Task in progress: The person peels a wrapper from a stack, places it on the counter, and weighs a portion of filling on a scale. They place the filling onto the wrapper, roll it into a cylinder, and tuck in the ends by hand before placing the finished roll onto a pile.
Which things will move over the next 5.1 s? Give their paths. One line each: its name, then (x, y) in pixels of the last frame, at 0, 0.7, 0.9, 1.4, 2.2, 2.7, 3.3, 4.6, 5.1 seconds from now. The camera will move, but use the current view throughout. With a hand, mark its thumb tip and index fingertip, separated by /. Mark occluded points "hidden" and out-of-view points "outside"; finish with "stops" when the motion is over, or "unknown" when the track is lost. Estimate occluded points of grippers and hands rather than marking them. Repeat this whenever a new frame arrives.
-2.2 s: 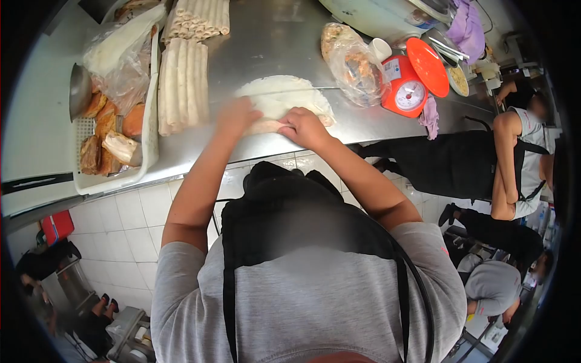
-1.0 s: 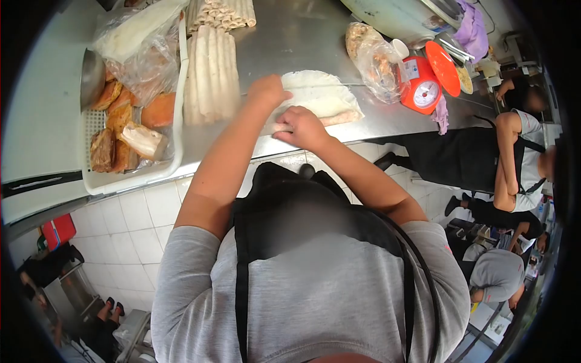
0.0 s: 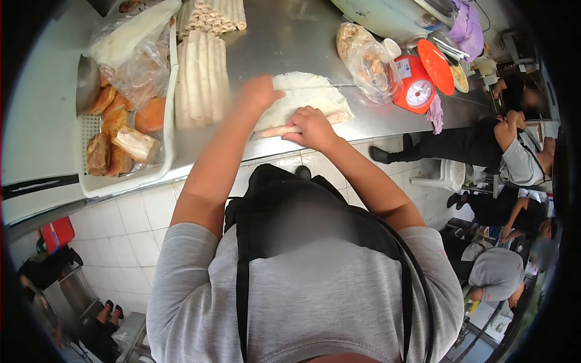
left hand: (282, 94)/(268, 89) (282, 94)/(268, 90) (282, 94)/(268, 89) (282, 94)/(268, 89) (282, 101)/(275, 101) (309, 87)/(305, 78) (320, 101)/(321, 85) (321, 102)/(322, 85) (265, 89)/(249, 77)
right hand: (287, 140)/(291, 126) (272, 143)/(276, 129) (265, 146)/(269, 132) (288, 140)/(292, 127) (325, 132)/(327, 121) (329, 132)/(332, 119) (330, 132)/(330, 120) (320, 136)/(322, 126) (316, 81)/(319, 68)

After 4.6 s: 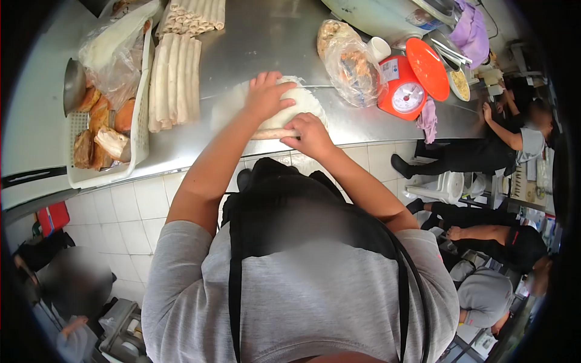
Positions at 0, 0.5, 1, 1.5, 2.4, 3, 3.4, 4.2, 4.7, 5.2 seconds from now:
filled spring roll wrapper: (271, 120) (268, 113) (263, 113) (260, 114) (263, 117) (263, 118) (270, 114) (266, 113) stops
left hand: (292, 104)/(293, 86) (230, 91)/(216, 79) (222, 114)/(211, 116) (219, 117)/(208, 111) (243, 145)/(242, 138) (242, 145)/(241, 137) (235, 135)/(233, 132) (259, 134)/(258, 127) (248, 137)/(246, 128) (243, 139)/(240, 127)
right hand: (286, 141)/(289, 130) (287, 82)/(293, 68) (286, 83)/(288, 78) (273, 78)/(275, 72) (267, 144)/(267, 132) (284, 140)/(285, 130) (310, 125)/(311, 120) (271, 133)/(274, 122) (263, 136)/(265, 125) (288, 131)/(288, 122)

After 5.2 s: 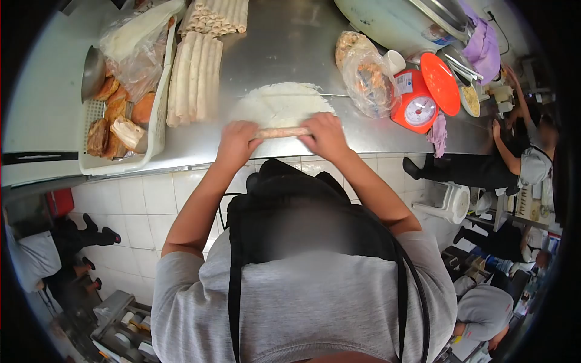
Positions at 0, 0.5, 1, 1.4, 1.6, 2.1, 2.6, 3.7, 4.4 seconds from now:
filled spring roll wrapper: (281, 119) (285, 116) (283, 113) (281, 113) (282, 114) (284, 112) (281, 107) (281, 103) (277, 104)
left hand: (259, 141)/(257, 129) (254, 135)/(250, 130) (271, 128)/(272, 118) (273, 129)/(273, 119) (273, 129)/(273, 120) (259, 126)/(254, 120) (266, 118)/(263, 109) (260, 113)/(255, 109) (268, 115)/(267, 104)
right hand: (303, 137)/(305, 128) (326, 123)/(325, 119) (295, 129)/(294, 117) (284, 128)/(284, 116) (288, 130)/(286, 118) (319, 117)/(318, 112) (296, 119)/(291, 109) (302, 105)/(299, 98) (279, 115)/(275, 103)

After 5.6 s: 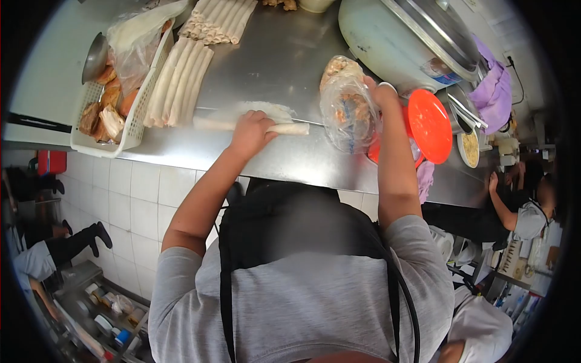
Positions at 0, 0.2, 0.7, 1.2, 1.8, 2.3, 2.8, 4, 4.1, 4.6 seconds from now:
filled spring roll wrapper: (254, 123) (253, 124) (253, 125) (251, 124) (250, 124) (234, 126) (221, 128) (241, 127) (243, 126) (251, 121)
left hand: (274, 136)/(273, 126) (271, 136)/(269, 122) (243, 135)/(243, 121) (244, 134)/(243, 122) (214, 133)/(213, 120) (214, 133)/(211, 120) (211, 134)/(204, 125) (226, 135)/(228, 123) (226, 133)/(226, 122) (225, 121)/(224, 118)
right hand: (367, 77)/(381, 90) (375, 70)/(369, 76) (284, 141)/(275, 115) (273, 139)/(270, 110) (360, 76)/(385, 72) (242, 107)/(235, 92) (227, 143)/(204, 113) (239, 134)/(237, 124) (255, 134)/(253, 123) (287, 120)/(287, 117)

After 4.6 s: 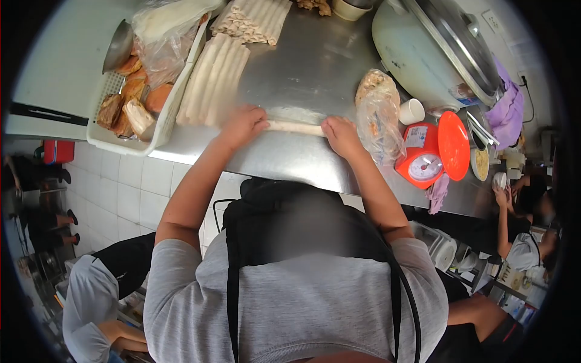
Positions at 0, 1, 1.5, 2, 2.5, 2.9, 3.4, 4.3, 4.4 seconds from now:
filled spring roll wrapper: (290, 127) (288, 119) (289, 115) (290, 110) (290, 111) (279, 105) (293, 119) (286, 59) (295, 65)
left hand: (265, 126)/(264, 122) (274, 122)/(275, 117) (276, 118)/(278, 110) (280, 114)/(282, 106) (279, 116)/(282, 107) (268, 85)/(263, 70) (282, 114)/(295, 122) (305, 66)/(299, 59) (311, 66)/(306, 57)
right hand: (325, 129)/(325, 126) (285, 125)/(284, 113) (287, 115)/(286, 107) (291, 114)/(290, 106) (289, 115)/(290, 108) (294, 103)/(295, 94) (303, 110)/(302, 100) (328, 102)/(323, 75) (332, 88)/(322, 59)

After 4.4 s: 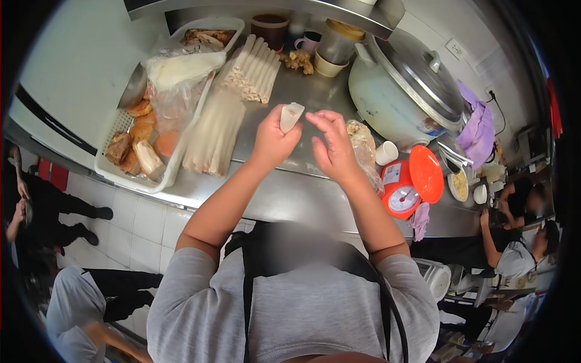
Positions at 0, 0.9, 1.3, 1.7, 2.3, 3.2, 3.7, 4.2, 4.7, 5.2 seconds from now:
filled spring roll wrapper: (288, 122) (283, 131) (272, 134) (257, 138) (248, 140) (237, 145) (282, 143) (276, 142) (267, 148) (271, 154)
left hand: (300, 122)/(296, 115) (290, 135)/(288, 129) (279, 140)/(274, 137) (268, 140)/(267, 134) (267, 134)/(263, 134) (174, 108)/(198, 116) (230, 157)/(277, 146) (293, 141)/(293, 137) (287, 132)/(286, 133) (292, 157)/(293, 154)
right hand: (316, 139)/(309, 117) (290, 129)/(291, 122) (276, 132)/(276, 128) (273, 138)/(264, 133) (273, 136)/(259, 129) (266, 178)/(263, 167) (313, 97)/(307, 87) (303, 136)/(293, 125) (310, 138)/(300, 123) (291, 147)/(282, 143)

